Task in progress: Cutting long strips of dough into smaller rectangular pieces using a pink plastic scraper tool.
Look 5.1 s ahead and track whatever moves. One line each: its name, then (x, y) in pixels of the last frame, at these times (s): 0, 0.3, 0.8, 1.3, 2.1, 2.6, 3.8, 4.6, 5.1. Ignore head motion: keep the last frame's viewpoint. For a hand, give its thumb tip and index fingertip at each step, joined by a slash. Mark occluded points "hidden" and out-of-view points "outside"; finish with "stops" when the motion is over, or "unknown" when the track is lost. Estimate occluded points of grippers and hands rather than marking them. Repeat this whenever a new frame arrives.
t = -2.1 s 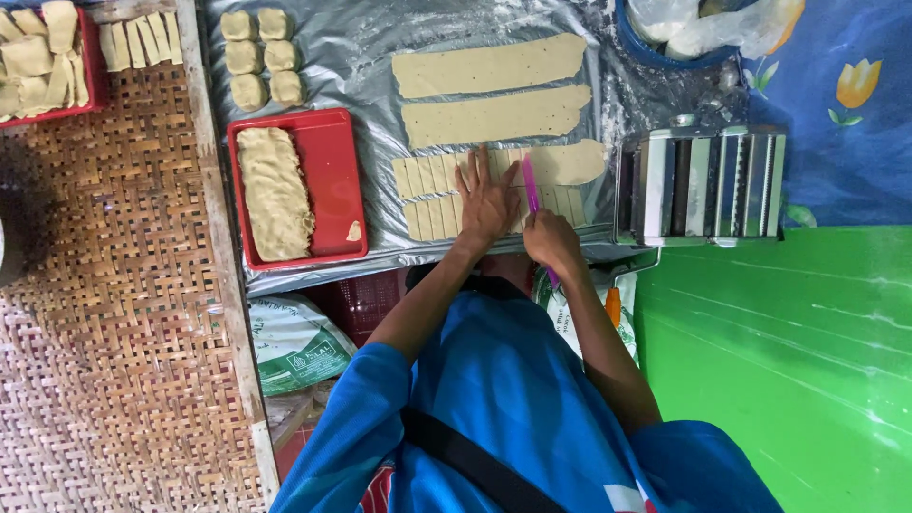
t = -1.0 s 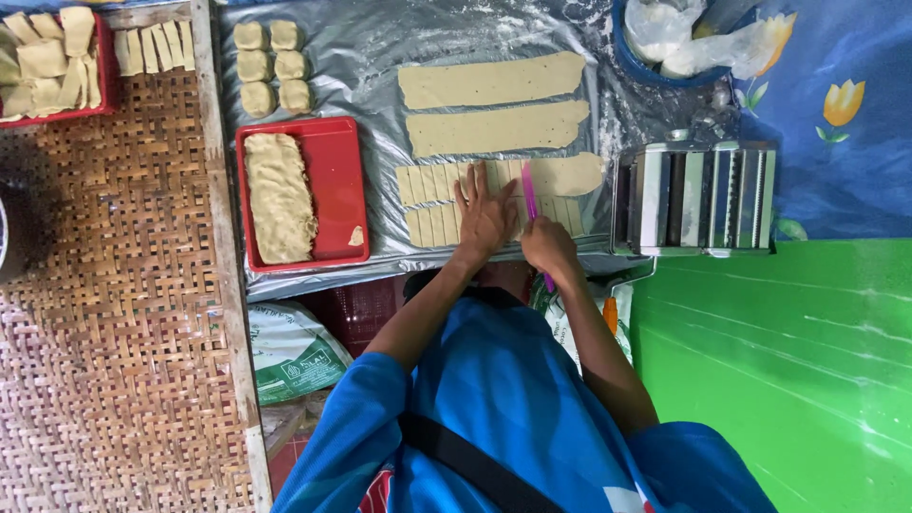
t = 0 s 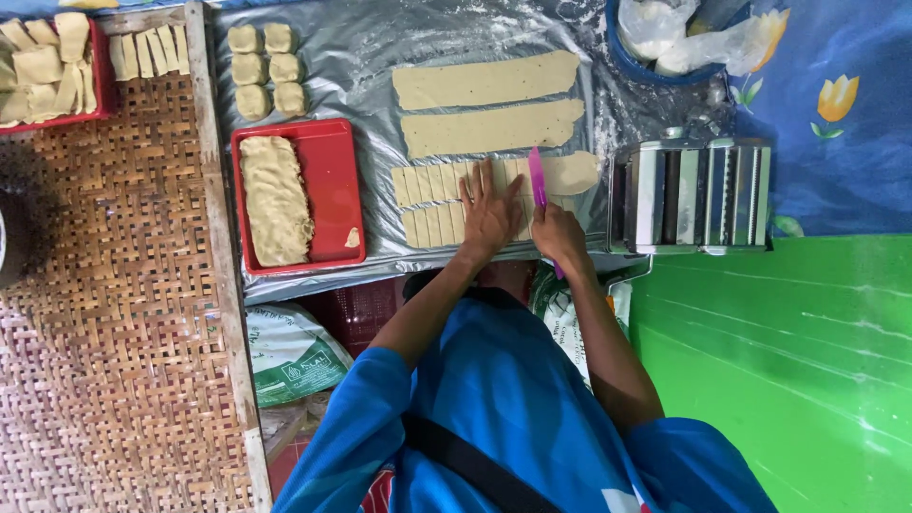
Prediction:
pink plastic scraper: (540, 197) (536, 193) (539, 205) (546, 222) (549, 194) (551, 196) stops
left hand: (517, 207)/(522, 179) (520, 207)/(525, 180) (522, 209)/(525, 180) (524, 209)/(526, 181) (528, 210)/(533, 181) (530, 211)/(535, 185) (533, 213)/(533, 184) (536, 212)/(544, 183) (537, 213)/(544, 184)
right hand: (535, 204)/(541, 218) (530, 203)/(538, 219) (538, 217)/(539, 238) (548, 232)/(548, 251) (542, 206)/(546, 223) (544, 205)/(548, 223) (541, 206)/(548, 228) (556, 207)/(560, 222) (553, 208)/(556, 223)

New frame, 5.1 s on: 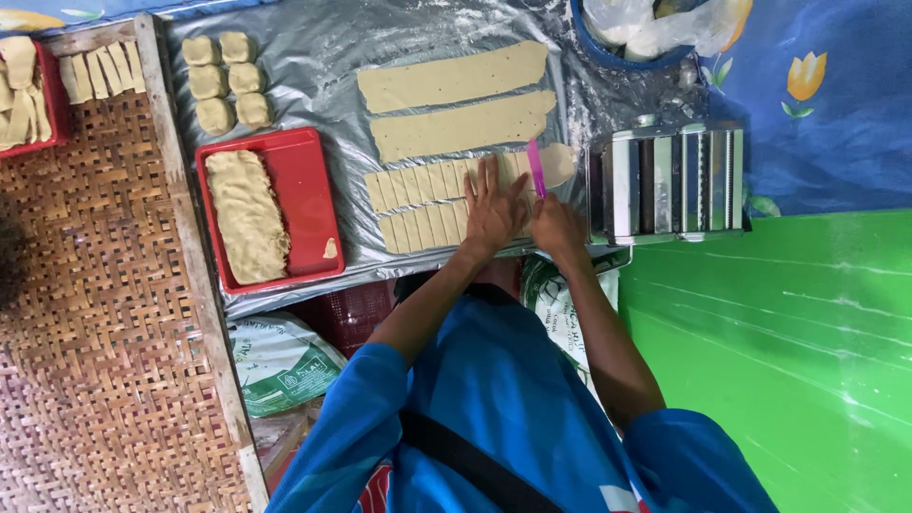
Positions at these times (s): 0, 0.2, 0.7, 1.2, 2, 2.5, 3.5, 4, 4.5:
pink plastic scraper: (540, 187) (540, 187) (555, 216) (550, 187) (557, 172) (553, 189) (567, 185) stops
right hand: (538, 199)/(542, 214) (537, 201)/(540, 215) (552, 229)/(558, 240) (545, 200)/(554, 215) (556, 185)/(561, 199) (553, 207)/(553, 224) (561, 208)/(567, 200) stops

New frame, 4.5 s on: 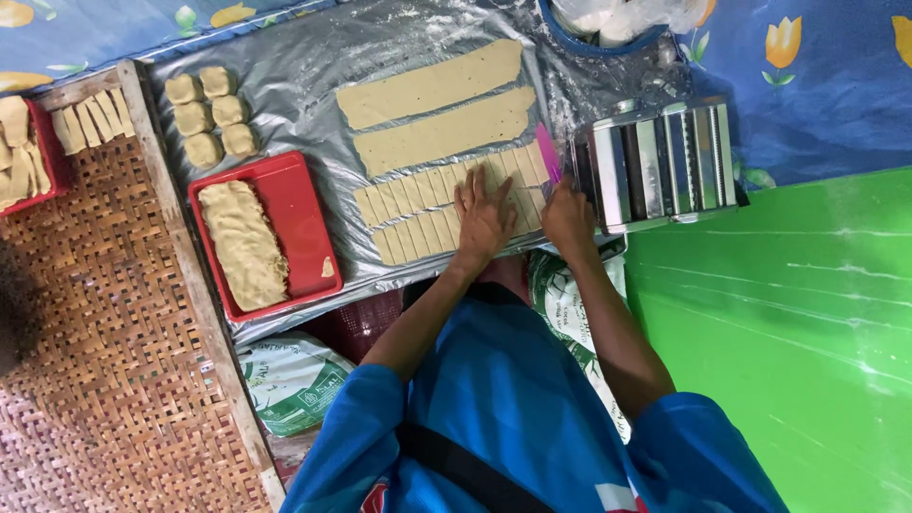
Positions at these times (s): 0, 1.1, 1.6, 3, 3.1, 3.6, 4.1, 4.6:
pink plastic scraper: (554, 171) (553, 166) (564, 199) (611, 239) (611, 235) (482, 228) (374, 294) (352, 265)
rounded dough end piece: (560, 155) (560, 155) (560, 155) (573, 173) (566, 208) (459, 251) (375, 321) (332, 306)
left hand: (513, 209)/(510, 180) (511, 200)/(508, 172) (530, 165)/(530, 147) (569, 162)/(570, 169) (548, 196)/(550, 200) (459, 251)/(452, 248) (391, 301)/(387, 291) (339, 304)/(345, 294)
right hand: (554, 199)/(559, 189) (554, 180)/(555, 190) (559, 218)/(561, 217) (586, 254)/(582, 261) (576, 245)/(575, 252) (460, 256)/(464, 254) (356, 321)/(389, 329) (337, 303)/(341, 298)

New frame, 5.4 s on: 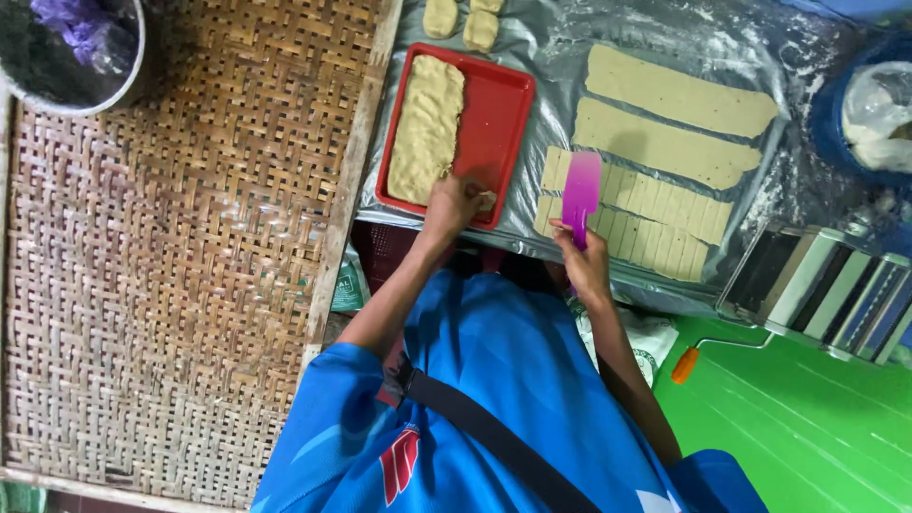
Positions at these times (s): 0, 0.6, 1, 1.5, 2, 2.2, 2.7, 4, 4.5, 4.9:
pink plastic scraper: (580, 204) (591, 212) (585, 217) (602, 176) (598, 149) (591, 148) (585, 153) (582, 171) (592, 202) (611, 216)
rounded dough end piece: (482, 198) (490, 207) (510, 209) stops
thin dough trimming: hidden hidden hidden (589, 126) (589, 126) (589, 126) (589, 126) (589, 126) (576, 131) (572, 149)
left hand: (485, 200)/(485, 189) (487, 208)/(491, 208) (496, 202)/(491, 205) (492, 213)/(486, 215) (496, 207)/(496, 202) (535, 182)/(539, 175) (560, 150)/(565, 146) (559, 154)/(557, 150) (567, 134)/(574, 122) (572, 156)/(568, 140)
right hand: (554, 231)/(550, 222) (564, 242)/(558, 231) (561, 246)/(556, 239) (592, 193)/(592, 197) (588, 170)/(589, 174) (579, 174)/(584, 174) (566, 177)/(573, 185) (569, 197)/(570, 209) (588, 216)/(580, 233) (609, 234)/(592, 242)

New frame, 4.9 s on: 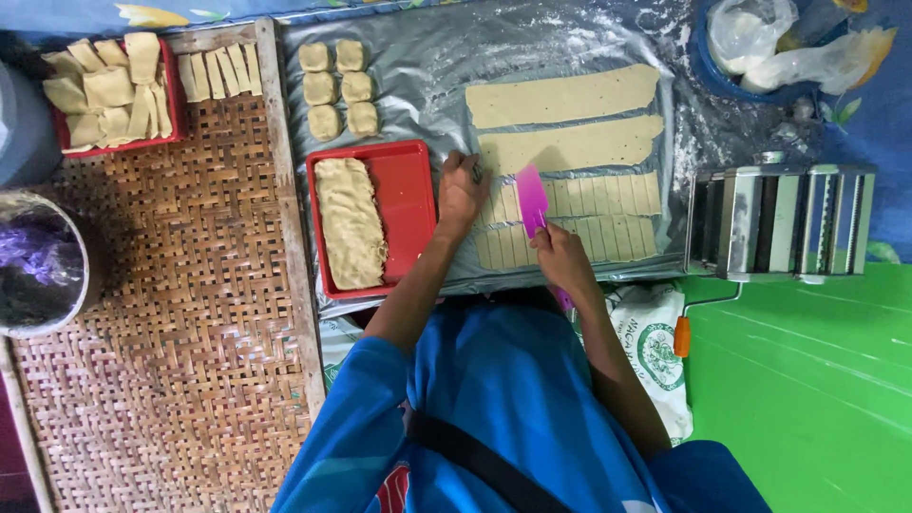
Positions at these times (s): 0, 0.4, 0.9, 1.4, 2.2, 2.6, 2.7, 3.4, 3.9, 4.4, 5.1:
pink plastic scraper: (534, 215) (528, 216) (530, 210) (524, 212) (494, 163) (493, 162) (492, 162) (495, 171) (496, 186) (502, 208) (493, 168)
thin dough trimming: (475, 171) (463, 172) (412, 227) hidden hidden hidden hidden hidden hidden hidden hidden
left hand: (486, 172)/(478, 160) (472, 164)/(471, 163) (419, 221)/(416, 220) (437, 247)/(442, 247) (439, 203)/(446, 190) (466, 175)/(470, 157) (469, 167)/(473, 141) (478, 167)/(485, 144) (478, 168)/(484, 142) (478, 171)/(475, 140) (476, 169)/(473, 137)
right hand: (538, 232)/(529, 244) (532, 236)/(522, 251) (533, 232)/(521, 241) (529, 233)/(517, 244) (496, 181)/(501, 188) (491, 189)/(499, 190) (485, 189)/(492, 196) (492, 196)/(500, 197) (487, 221)/(497, 217) (497, 232)/(505, 238) (486, 190)/(493, 197)

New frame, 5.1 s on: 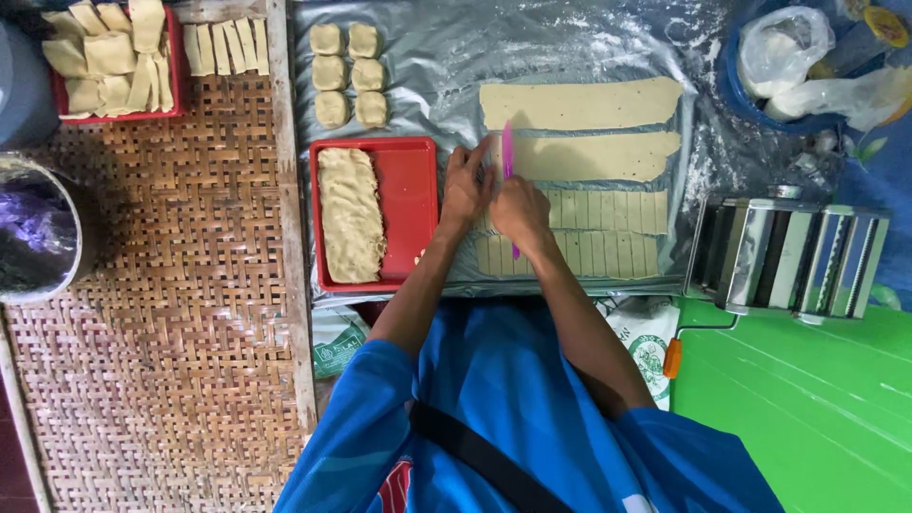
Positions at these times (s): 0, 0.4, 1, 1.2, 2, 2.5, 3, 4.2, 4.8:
pink plastic scraper: (507, 171) (517, 170) (519, 169) (516, 170) (520, 205) (519, 191) (524, 169) (531, 201) (528, 182)
left hand: (490, 171)/(489, 137) (503, 176)/(506, 145) (508, 179)/(505, 144) (507, 180)/(506, 144) (504, 178)/(508, 142) (499, 179)/(499, 131) (511, 170)/(510, 137) (518, 174)/(515, 144) (516, 177)/(514, 144)
right hand: (498, 193)/(505, 200) (516, 189)/(523, 201) (513, 192)/(520, 199) (509, 195)/(519, 200) (511, 233)/(518, 241) (507, 223)/(512, 228) (525, 187)/(527, 196) (521, 224)/(529, 235) (517, 208)/(521, 217)

